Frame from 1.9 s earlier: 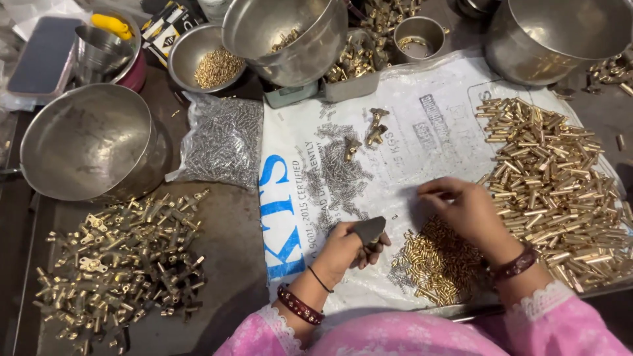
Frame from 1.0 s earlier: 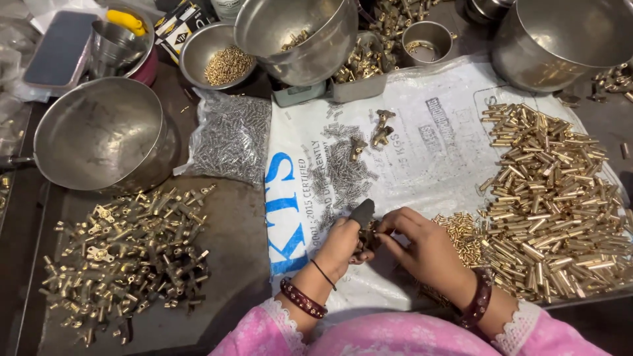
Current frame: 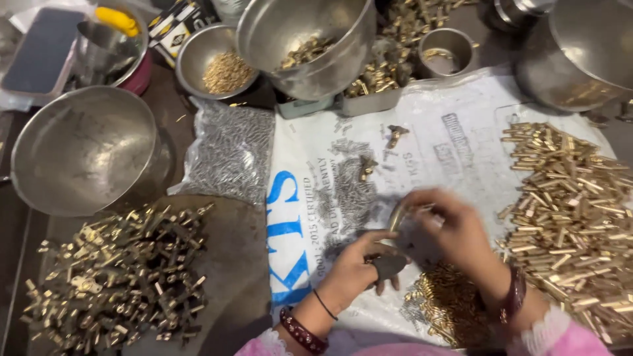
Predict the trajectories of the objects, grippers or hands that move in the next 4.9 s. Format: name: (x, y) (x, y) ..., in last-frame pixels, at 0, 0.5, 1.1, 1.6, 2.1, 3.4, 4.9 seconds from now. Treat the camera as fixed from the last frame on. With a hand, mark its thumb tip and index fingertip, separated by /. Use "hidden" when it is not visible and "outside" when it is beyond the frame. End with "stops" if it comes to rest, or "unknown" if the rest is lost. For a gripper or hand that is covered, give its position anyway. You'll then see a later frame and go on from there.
brass flanged fitting: (398, 217) (386, 256) (388, 263) (384, 264) (390, 261) (380, 286) (368, 276)
brass flanged fitting: (367, 167) (367, 167) (367, 167) (367, 167) (367, 167) (367, 167) (379, 210)
left hand: (397, 262)/(400, 237) (399, 275)/(404, 261) (401, 276)/(399, 269) (405, 277)/(410, 264) (400, 278)/(408, 266) (389, 258)/(397, 281) (367, 238)/(382, 233)
right hand: (418, 215)/(411, 204) (394, 160)/(384, 151) (409, 268)/(407, 259) (510, 217)/(504, 197) (418, 256)/(411, 247) (419, 258)/(411, 243) (398, 186)/(393, 178)

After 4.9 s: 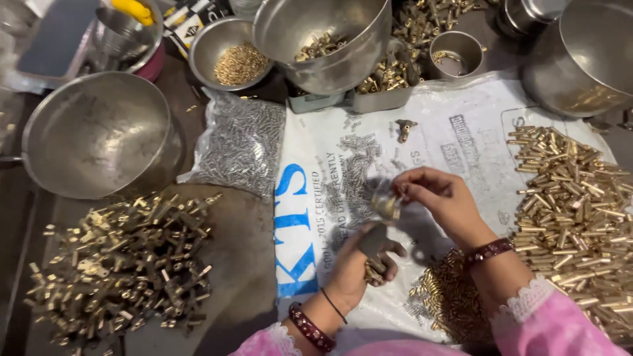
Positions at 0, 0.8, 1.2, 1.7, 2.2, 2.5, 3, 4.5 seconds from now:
brass flanged fitting: (386, 205) (382, 248) (393, 275) (387, 251) (391, 258) (391, 265) (377, 252) (382, 260)
brass rod: hidden hidden hidden hidden (403, 249) (402, 262) hidden hidden
left hand: (375, 230)/(389, 226) (394, 263)/(396, 243) (398, 286)/(402, 260) (395, 261)/(404, 254) (396, 271)/(405, 256) (392, 281)/(397, 274) (368, 222)/(388, 251) (377, 231)/(392, 254)
right hand: (406, 180)/(401, 173) (406, 253)/(405, 245) (413, 275)/(411, 260) (524, 191)/(528, 180) (416, 251)/(405, 243) (411, 259)/(401, 253) (402, 248)/(396, 237) (403, 267)/(402, 256)

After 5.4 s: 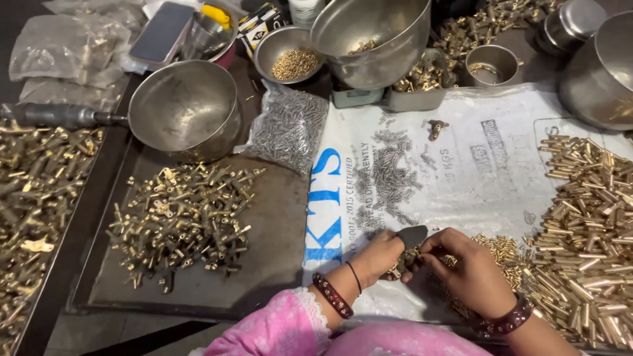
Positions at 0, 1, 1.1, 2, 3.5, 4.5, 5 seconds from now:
brass flanged fitting: (436, 129) (470, 132) (465, 141) (412, 238) (413, 221) (421, 226) (430, 239)
brass rod: hidden hidden hidden hidden hidden (440, 229) (448, 239)
left hand: (418, 232)/(422, 256) (398, 221)/(408, 223) (388, 200)/(401, 202) (422, 251)/(431, 238) (420, 236)/(427, 222) (429, 243)/(438, 229) (440, 252)/(434, 242)
right hand: (426, 260)/(427, 250) (467, 150)/(465, 141) (469, 157)/(470, 141) (454, 199)/(454, 191) (536, 230)/(540, 219) (457, 237)/(450, 226) (451, 258)/(452, 234)

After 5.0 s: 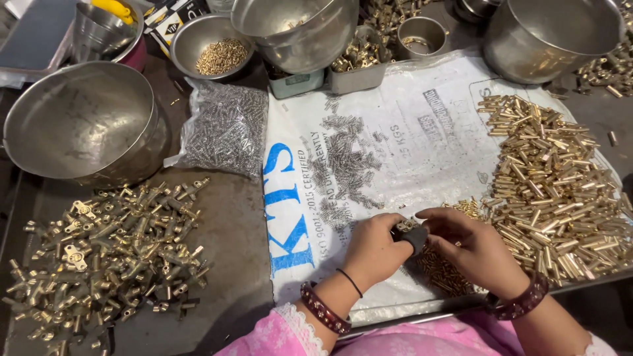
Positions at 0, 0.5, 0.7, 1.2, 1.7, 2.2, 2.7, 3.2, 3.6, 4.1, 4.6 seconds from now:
brass flanged fitting: (407, 225) (392, 216) (392, 213) (391, 212) (409, 224) (414, 227) (412, 240) (394, 233) (393, 228) (390, 226) (389, 219)
brass rod: (419, 222) (423, 212) (442, 183) (417, 205) (427, 195) (423, 213) hidden hidden hidden hidden hidden
left hand: (417, 236)/(408, 227) (401, 231)/(401, 210) (398, 228)/(406, 213) (398, 231)/(410, 210) (407, 244)/(415, 220) (408, 246)/(418, 223) (408, 226)/(414, 240) (395, 210)/(407, 226) (395, 203)/(406, 227) (382, 197)/(400, 229) (379, 196)/(398, 226)
right hand: (427, 240)/(422, 215) (442, 214)/(432, 191) (453, 189)/(449, 167) (436, 207)/(427, 194) (445, 196)/(434, 187) (443, 205)/(431, 196) (440, 219)/(435, 200) (434, 222)/(428, 209) (429, 235)/(422, 218) (406, 236)/(405, 223) (399, 230)/(399, 214)

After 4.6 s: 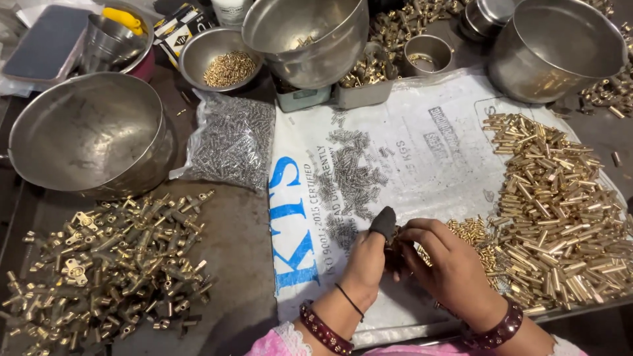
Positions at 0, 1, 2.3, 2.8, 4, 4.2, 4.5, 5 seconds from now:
left hand: (384, 214)/(403, 245) (399, 239)/(407, 243) (394, 252)/(412, 236) (403, 253)/(415, 239) (381, 239)/(386, 210) (380, 241)/(388, 212) (380, 241)/(390, 217) (399, 231)/(397, 210)
right hand: (405, 250)/(405, 234) (385, 199)/(382, 175) (389, 208)/(389, 190) (396, 221)/(385, 203) (382, 242)/(377, 216) (394, 225)/(390, 201) (421, 235)/(414, 221) (353, 256)/(336, 226)

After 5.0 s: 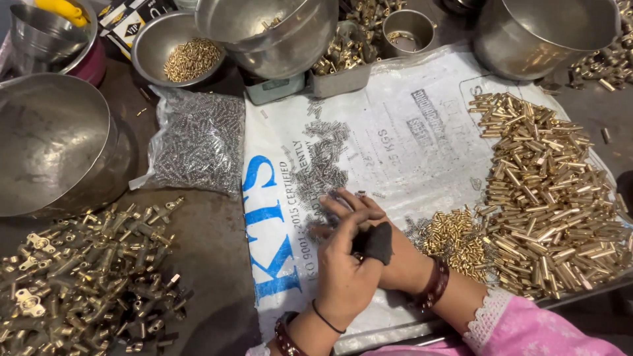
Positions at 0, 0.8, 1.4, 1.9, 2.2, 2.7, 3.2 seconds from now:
loose pile of small steel springs: (322, 172) (343, 166) (377, 152) stops
left hand: (381, 236)/(378, 213) (405, 261)/(408, 236) (379, 233)/(380, 217) (345, 218)/(337, 195) (333, 209)/(315, 188) (345, 229)/(344, 200) (345, 207)/(359, 211)
right hand: (335, 262)/(315, 231) (300, 248)/(274, 232) (357, 236)/(342, 201) (519, 135)/(618, 89) (540, 140)/(537, 135) (456, 205)/(453, 182) (416, 248)/(413, 222)

